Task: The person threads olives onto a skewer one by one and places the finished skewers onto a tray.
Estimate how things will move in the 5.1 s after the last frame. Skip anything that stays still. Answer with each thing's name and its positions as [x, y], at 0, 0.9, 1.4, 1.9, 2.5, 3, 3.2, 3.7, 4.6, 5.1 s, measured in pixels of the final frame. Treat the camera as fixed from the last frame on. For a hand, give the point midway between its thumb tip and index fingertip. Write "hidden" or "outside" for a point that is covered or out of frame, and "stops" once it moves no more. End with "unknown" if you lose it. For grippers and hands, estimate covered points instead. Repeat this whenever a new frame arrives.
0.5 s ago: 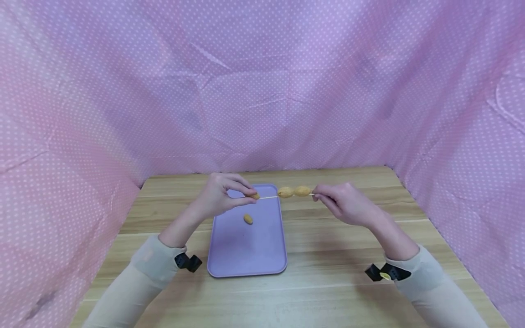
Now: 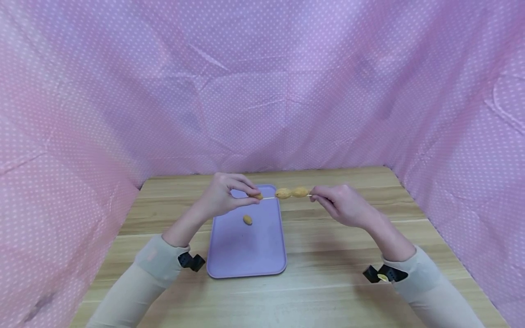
wooden skewer with olives: [283, 194] [277, 193] [279, 196] [303, 195] [313, 199] [304, 209] [301, 208] [295, 206] [292, 203] [289, 203]
yellow olive: [257, 196] [261, 193] [264, 195] [288, 193] [297, 196] [289, 207] [287, 206] [280, 203] [277, 200] [274, 201]
yellow olive: [248, 220] [248, 220] [248, 220] [248, 220] [249, 223] [245, 223] [244, 208] [243, 204] stops
left hand: [256, 200] [261, 199] [267, 199] [239, 192] [247, 220] [244, 225] [243, 213] [242, 208] stops
right hand: [313, 200] [305, 200] [308, 203] [331, 203] [341, 210] [332, 218] [328, 216] [322, 214] [321, 212] [318, 210]

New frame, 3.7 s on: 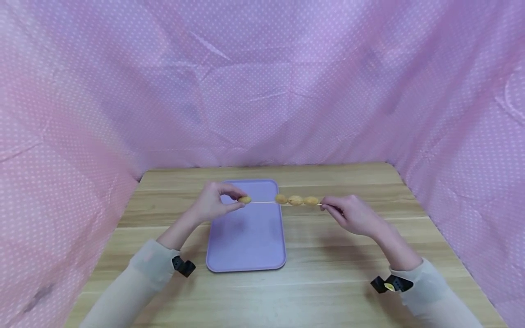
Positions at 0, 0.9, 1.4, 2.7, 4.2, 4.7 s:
wooden skewer with olives: [296, 201] [293, 198] [291, 198] [284, 197] [272, 214] [271, 200]
yellow olive: [281, 199] [278, 195] [276, 196] [269, 195] [260, 205] [265, 189]
yellow olive: [244, 200] [245, 199] [247, 199] [251, 197] [249, 199] [260, 180]
left hand: [242, 202] [245, 202] [246, 202] [251, 200] [247, 195] [214, 216]
right hand: [324, 210] [322, 208] [319, 206] [312, 205] [292, 241] [276, 232]

